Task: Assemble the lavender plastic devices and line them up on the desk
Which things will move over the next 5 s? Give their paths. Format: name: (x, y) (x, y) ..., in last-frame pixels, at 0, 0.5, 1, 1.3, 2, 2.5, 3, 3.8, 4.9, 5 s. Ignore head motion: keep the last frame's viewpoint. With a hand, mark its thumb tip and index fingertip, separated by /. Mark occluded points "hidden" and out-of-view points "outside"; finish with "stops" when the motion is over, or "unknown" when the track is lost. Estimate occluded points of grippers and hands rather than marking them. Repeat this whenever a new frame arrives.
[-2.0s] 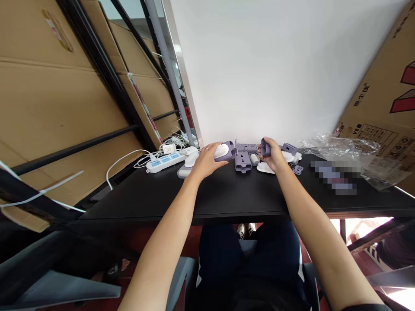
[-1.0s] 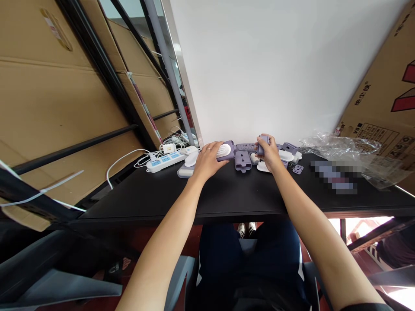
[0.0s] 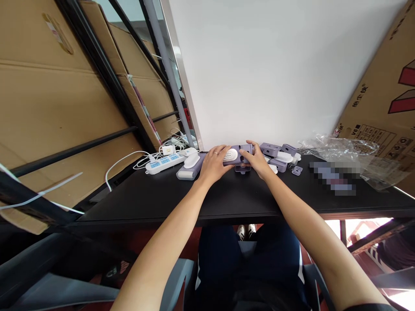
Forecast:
lavender device with white oval top: (230, 155) (230, 154) (230, 154) (230, 153) (232, 153) (232, 154) (233, 154) (235, 155) (216, 155) (215, 156)
lavender end cap: (246, 152) (246, 151) (247, 151) (247, 150) (246, 150) (247, 150) (247, 151) (245, 154) (225, 149) (224, 151)
left hand: (232, 164)/(231, 146) (231, 163)/(231, 146) (231, 163)/(230, 145) (231, 162)/(230, 145) (231, 162)/(230, 145) (231, 161)/(230, 145) (231, 161)/(231, 145) (234, 163)/(235, 147) (224, 162)/(214, 150) (222, 162)/(212, 151)
right hand: (239, 150)/(245, 141) (238, 152)/(245, 139) (239, 152)/(246, 140) (238, 152)/(246, 140) (238, 152)/(244, 139) (239, 151)/(245, 138) (239, 151)/(246, 137) (251, 142)/(247, 136) stops

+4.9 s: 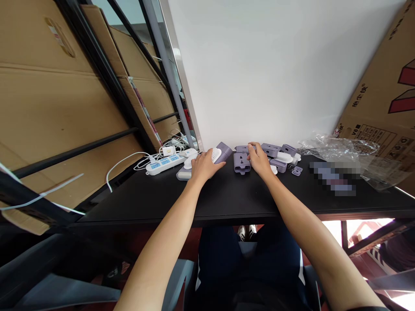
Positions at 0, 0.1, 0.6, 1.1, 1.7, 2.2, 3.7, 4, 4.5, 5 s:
lavender device with white oval top: (215, 156) (215, 157) (213, 161) (214, 159) (202, 170) stops
lavender end cap: (225, 150) (224, 151) (218, 156) (218, 156) (217, 156) (217, 156) (217, 156) hidden hidden hidden
lavender housing with tab: (242, 162) (242, 162) (242, 162) (242, 162) (242, 162) (242, 162) (241, 166) (240, 161) (234, 154) (228, 157)
left hand: (223, 163)/(214, 151) (222, 163)/(212, 152) (216, 163)/(214, 154) (217, 166)/(214, 159) (218, 156)/(220, 154) (220, 157)/(221, 155) (238, 165)/(243, 164) (230, 155)/(232, 157) (219, 144)/(226, 151) (228, 151)/(231, 150)
right hand: (249, 145)/(246, 146) (250, 145)/(247, 146) (260, 139)/(257, 141) (281, 138)/(277, 139) (270, 156)/(272, 149) (271, 152)/(273, 150) (266, 148)/(264, 149) (253, 149)/(251, 148) (241, 156)/(240, 153) (235, 162)/(235, 166)

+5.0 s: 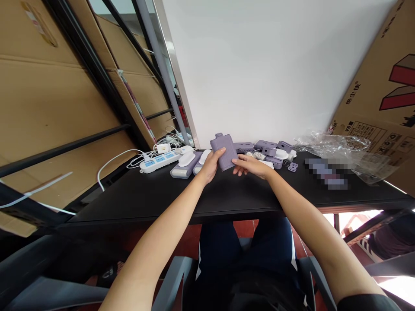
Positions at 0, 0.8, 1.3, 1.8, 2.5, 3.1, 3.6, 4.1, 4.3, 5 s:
lavender housing with tab: (224, 151) (217, 149) (217, 150) (217, 149) (217, 149) (216, 149) (216, 148) (214, 145) stops
white roller: (250, 157) (250, 157) (250, 157) (243, 160) (240, 163) (260, 147) (256, 149) (251, 152) (246, 151) (235, 153)
translucent roller cover: hidden hidden hidden (245, 161) (240, 164) (258, 148) (242, 160) (243, 164) stops
left hand: (224, 148)/(228, 146) (214, 141)/(219, 142) (214, 142)/(219, 142) (214, 141)/(218, 141) (214, 141)/(218, 141) (214, 141)/(219, 141) (212, 141)/(222, 144) (202, 141)/(217, 141) (205, 137)/(216, 142) (216, 140)/(218, 147)
right hand: (231, 158)/(232, 162) (252, 161)/(250, 157) (255, 155)/(255, 153) (244, 159)/(248, 160) (239, 166)/(241, 158) (262, 133)/(260, 139) (240, 157)/(245, 153) (250, 142)/(249, 144) (241, 147)/(242, 148) (235, 156)/(238, 151)

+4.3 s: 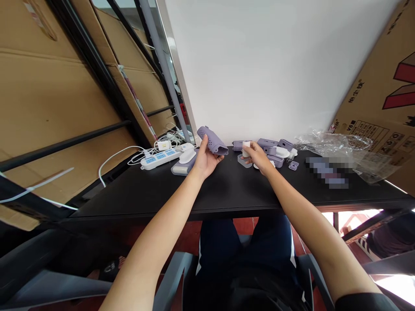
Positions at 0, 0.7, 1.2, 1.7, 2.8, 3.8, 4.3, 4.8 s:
lavender housing with tab: (213, 142) (215, 142) (218, 144) (219, 145) (221, 146) (210, 142) (215, 142) (218, 145)
white roller: (246, 149) (236, 151) (237, 152) (237, 152) (235, 153) (226, 146) (231, 148) (235, 151)
translucent roller cover: (244, 162) (244, 162) hidden hidden hidden (241, 158) (239, 155) (238, 152)
left hand: (206, 134)/(217, 139) (217, 138)/(219, 145) (222, 141)/(223, 147) (224, 141)/(223, 146) (225, 144)/(219, 146) (210, 137)/(215, 143) (215, 139)/(218, 141) (217, 140)/(221, 144)
right hand: (242, 145)/(243, 145) (236, 154)/(239, 148) (235, 157)/(232, 149) (234, 158)/(232, 149) (233, 159)/(231, 147) (242, 161)/(244, 155) (239, 161)/(238, 149) (234, 158)/(235, 147)

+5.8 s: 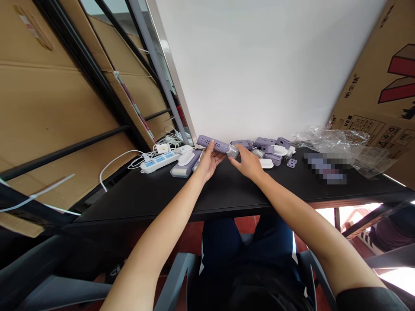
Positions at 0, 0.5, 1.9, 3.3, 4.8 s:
lavender housing with tab: (213, 144) (215, 144) (218, 147) (226, 160) (231, 168)
white roller: (230, 150) (231, 150) (231, 153) (229, 172) (232, 177)
translucent roller cover: (233, 152) (234, 153) (233, 153) (229, 174) (232, 178)
metal coil spring: (257, 153) (257, 153) (257, 153) (256, 153) (244, 137)
left hand: (213, 140)/(219, 144) (216, 141)/(218, 144) (222, 145)/(224, 149) (225, 150)/(221, 149) (230, 153)/(230, 150)
right hand: (230, 158)/(232, 147) (231, 158)/(232, 149) (231, 160)/(232, 151) (258, 151)/(259, 151) (240, 148)/(243, 151)

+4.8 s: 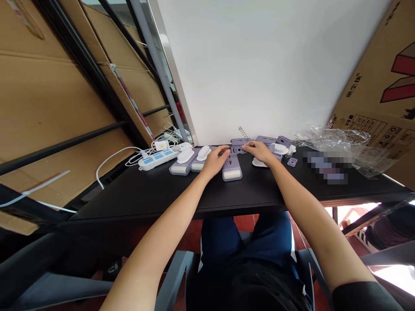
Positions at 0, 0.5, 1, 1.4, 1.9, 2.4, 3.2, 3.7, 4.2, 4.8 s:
metal coil spring: (244, 136) (259, 137) (251, 147) (248, 147) (247, 146) (247, 147) (246, 151) (244, 159) (236, 160) (244, 130)
small lavender square plate: (235, 149) (232, 149) (230, 148) (229, 149) (229, 148) (231, 148) (229, 149) (227, 149) (227, 150) (234, 150)
left hand: (230, 152)/(230, 148) (229, 150)/(226, 156) (227, 149)/(226, 156) (226, 149)/(225, 155) (226, 149)/(225, 155) (229, 150)/(228, 155) (230, 152)/(230, 151) (226, 150)/(225, 149) (226, 150)/(226, 148) (233, 153)/(235, 150)
right hand: (241, 147)/(243, 150) (243, 139)/(242, 144) (236, 150)/(235, 143) (235, 147)/(235, 142) (235, 146)/(234, 143) (235, 148)/(234, 140) (234, 149)/(232, 145) (229, 156)/(230, 146) (231, 158)/(228, 146) (237, 146)/(237, 146)

